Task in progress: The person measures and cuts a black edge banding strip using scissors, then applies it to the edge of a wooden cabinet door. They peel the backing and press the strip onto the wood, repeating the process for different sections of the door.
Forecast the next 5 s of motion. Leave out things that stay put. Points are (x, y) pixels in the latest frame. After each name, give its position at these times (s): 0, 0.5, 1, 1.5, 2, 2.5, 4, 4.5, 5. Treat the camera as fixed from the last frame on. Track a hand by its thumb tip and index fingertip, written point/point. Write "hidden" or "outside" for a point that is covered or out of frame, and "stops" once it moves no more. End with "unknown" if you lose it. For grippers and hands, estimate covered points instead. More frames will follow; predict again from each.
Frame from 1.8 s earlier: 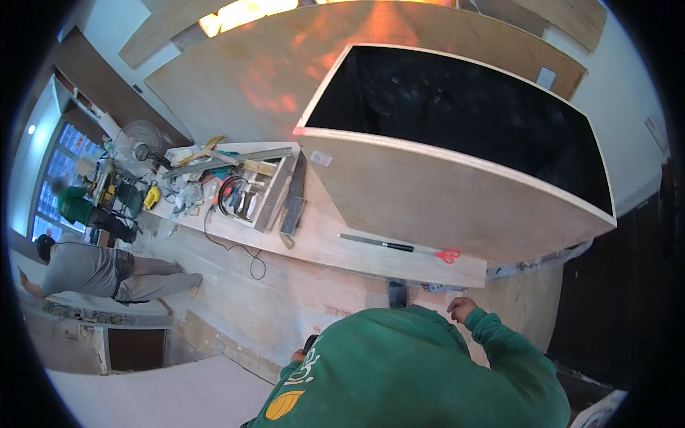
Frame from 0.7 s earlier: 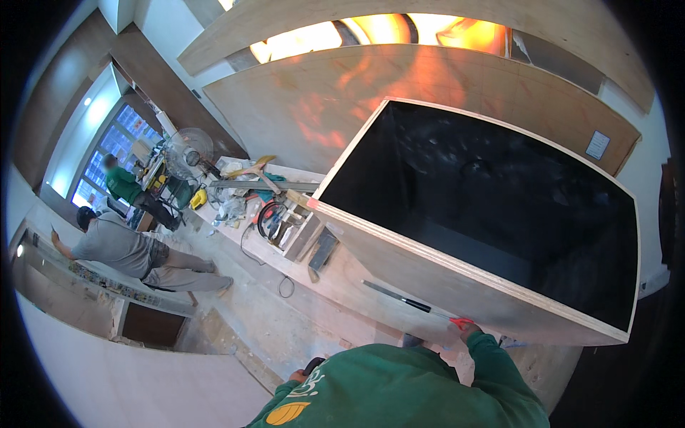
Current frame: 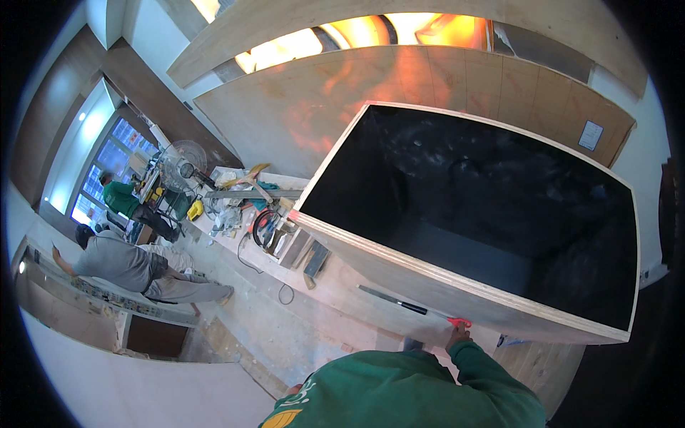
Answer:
red-handled scissors: (457, 321) (454, 320) hidden hidden hidden hidden (367, 320) (351, 318) (359, 323)
black edge banding roll: (314, 373) (321, 370) (313, 384) (315, 388) (315, 386) (315, 388) (263, 316) (292, 343) (294, 335)
left hand: (309, 385)/(304, 386) (323, 380)/(315, 380) (315, 390)/(308, 392) (318, 395)/(310, 396) (316, 392)/(310, 394) (317, 387)/(311, 392) (272, 341)/(262, 339) (277, 367)/(272, 362) (259, 355)/(264, 347)
right hand: (451, 342)/(457, 327) (455, 333)/(457, 319) (449, 323)/(452, 313) (455, 328)/(458, 319) (458, 331)/(461, 323) (456, 326)/(458, 318) (354, 319)/(351, 315) (339, 320)/(327, 305) (347, 320)/(342, 312)

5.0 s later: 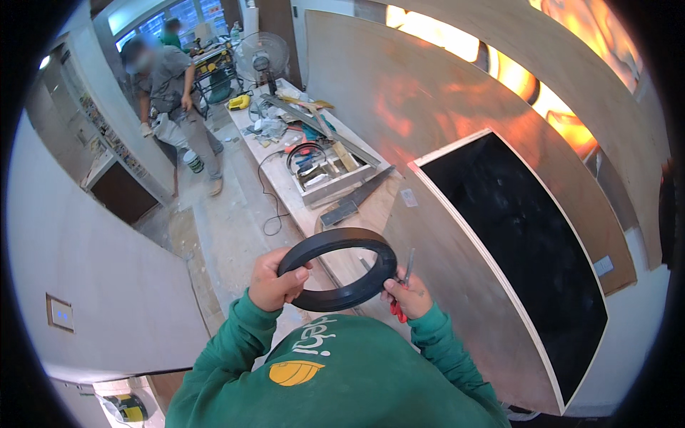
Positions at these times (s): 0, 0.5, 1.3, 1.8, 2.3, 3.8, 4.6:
red-handled scissors: (404, 289) (433, 274) (515, 271) (583, 278) (594, 308) (542, 228) (495, 159)
black edge banding roll: (337, 270) (336, 259) (347, 279) (399, 291) (422, 295) (405, 224) (397, 214)
left hand: (303, 272)/(307, 266) (297, 268)/(302, 262) (310, 289)/(315, 275) (335, 300)/(337, 290) (335, 293)/(337, 282) (365, 226)/(374, 216) (368, 223)/(373, 212)
right hand: (386, 281)/(379, 272) (418, 267)/(415, 251) (496, 273)/(496, 256) (576, 264)/(579, 238) (610, 286)/(614, 258) (534, 219)/(545, 203) (489, 157)/(506, 148)

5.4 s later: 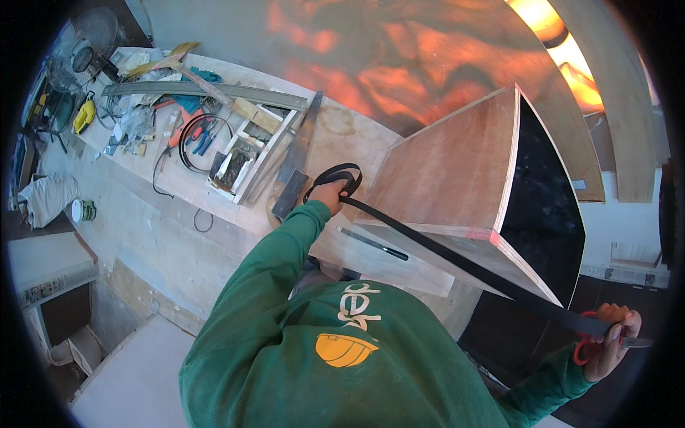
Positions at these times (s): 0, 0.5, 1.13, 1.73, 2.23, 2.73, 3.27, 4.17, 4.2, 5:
red-handled scissors: (606, 341) (602, 340) (597, 345) (585, 320) (578, 308) (568, 316) (560, 318) stops
black edge banding roll: (417, 236) (393, 253) (361, 241) (417, 252) (474, 229) (514, 252) (525, 266) (541, 281) (541, 280) (534, 277)
left hand: (343, 195)/(342, 190) (332, 208)/(333, 201) (317, 153)/(317, 148) (377, 252)/(368, 241) (443, 229)/(430, 224) (471, 224)/(460, 212) (472, 216)/(472, 191) (475, 209)/(470, 174) (475, 209)/(470, 174) (436, 165)/(417, 154)
right hand: (616, 327)/(622, 314) (603, 329)/(602, 328) (627, 347)/(627, 333) unknown

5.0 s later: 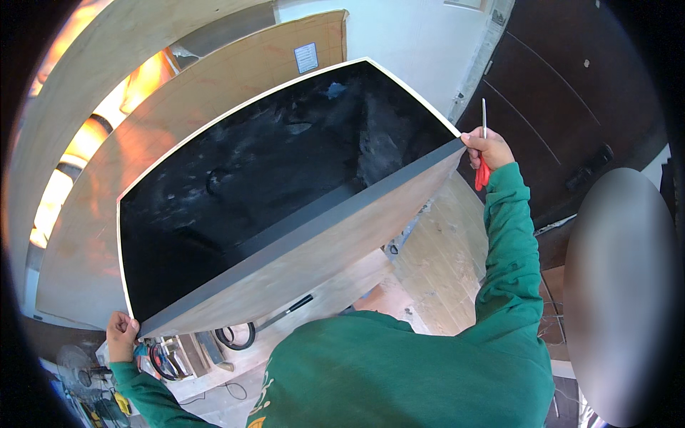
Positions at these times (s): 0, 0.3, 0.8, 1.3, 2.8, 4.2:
black edge banding roll: (273, 251) (229, 284) (201, 289) (201, 289) (199, 286) (268, 254)
left hand: (134, 319)/(129, 325) (137, 331)/(140, 329) (137, 327)/(141, 330) (139, 328)/(143, 331) (141, 325)/(146, 326) (129, 331)/(130, 337)
right hand: (464, 136)/(472, 141) (475, 132)/(476, 133) (477, 123)/(483, 135) (478, 121)/(483, 134) (472, 123)/(465, 127) (465, 135)/(471, 145)

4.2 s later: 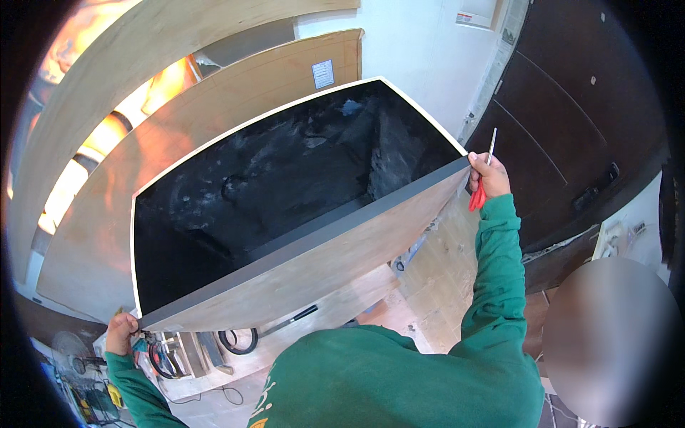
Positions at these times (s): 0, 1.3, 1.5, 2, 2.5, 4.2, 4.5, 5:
red-handled scissors: (484, 178) (484, 165) (485, 165) (498, 169) (493, 163) hidden hidden (496, 163)
black edge banding roll: (278, 257) (290, 249) (287, 251) (225, 285) (212, 285) (170, 294) (170, 293) (203, 282)
left hand: (132, 321)/(132, 327) (128, 323)/(130, 327) (128, 322)/(130, 327) (140, 315)/(145, 320) (143, 321)/(145, 323) (145, 312)/(144, 315) (145, 313)/(144, 316) (141, 319)/(142, 321)
right hand: (472, 154)/(477, 164) (468, 154)/(468, 151) (469, 156)/(468, 152) (486, 151)/(484, 148) (480, 144)/(478, 142) (476, 144)/(477, 144) (475, 145)/(478, 148) (479, 138)/(489, 149)

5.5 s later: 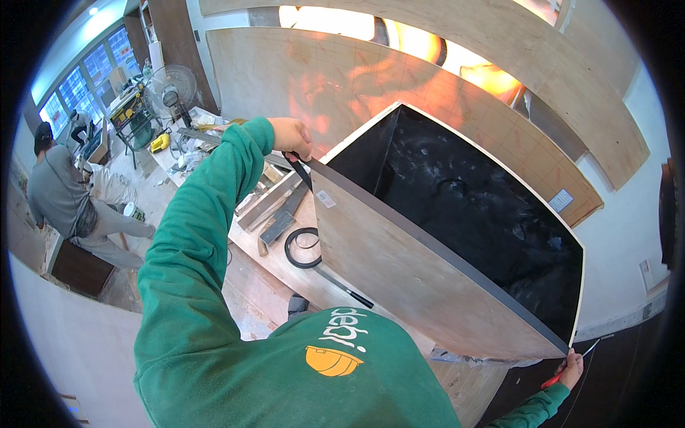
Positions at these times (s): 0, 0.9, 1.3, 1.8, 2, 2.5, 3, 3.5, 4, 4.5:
red-handled scissors: (563, 372) (427, 339) (346, 303) (305, 294) (315, 303) (310, 255) (298, 219) (295, 200) stops
black edge banding roll: (385, 211) (377, 209) (339, 193) (322, 186) (315, 175) (311, 171) (306, 173) (300, 174) (295, 174) (290, 174)
left hand: (306, 158)/(303, 160) (309, 160)/(306, 163) (313, 170)/(312, 171) (305, 171)/(304, 173) (301, 167)/(301, 171) (300, 167)/(300, 173) (296, 171)/(297, 176) (290, 174)/(290, 161) (287, 173)/(286, 162) (282, 172)/(285, 162)
right hand: (576, 348)/(570, 360) (455, 321)/(427, 316) (338, 307)/(342, 290) (305, 317)/(306, 296) (304, 323)/(310, 307) (284, 270)/(302, 255) (273, 233)/(292, 223) (270, 211)/(293, 206) stops

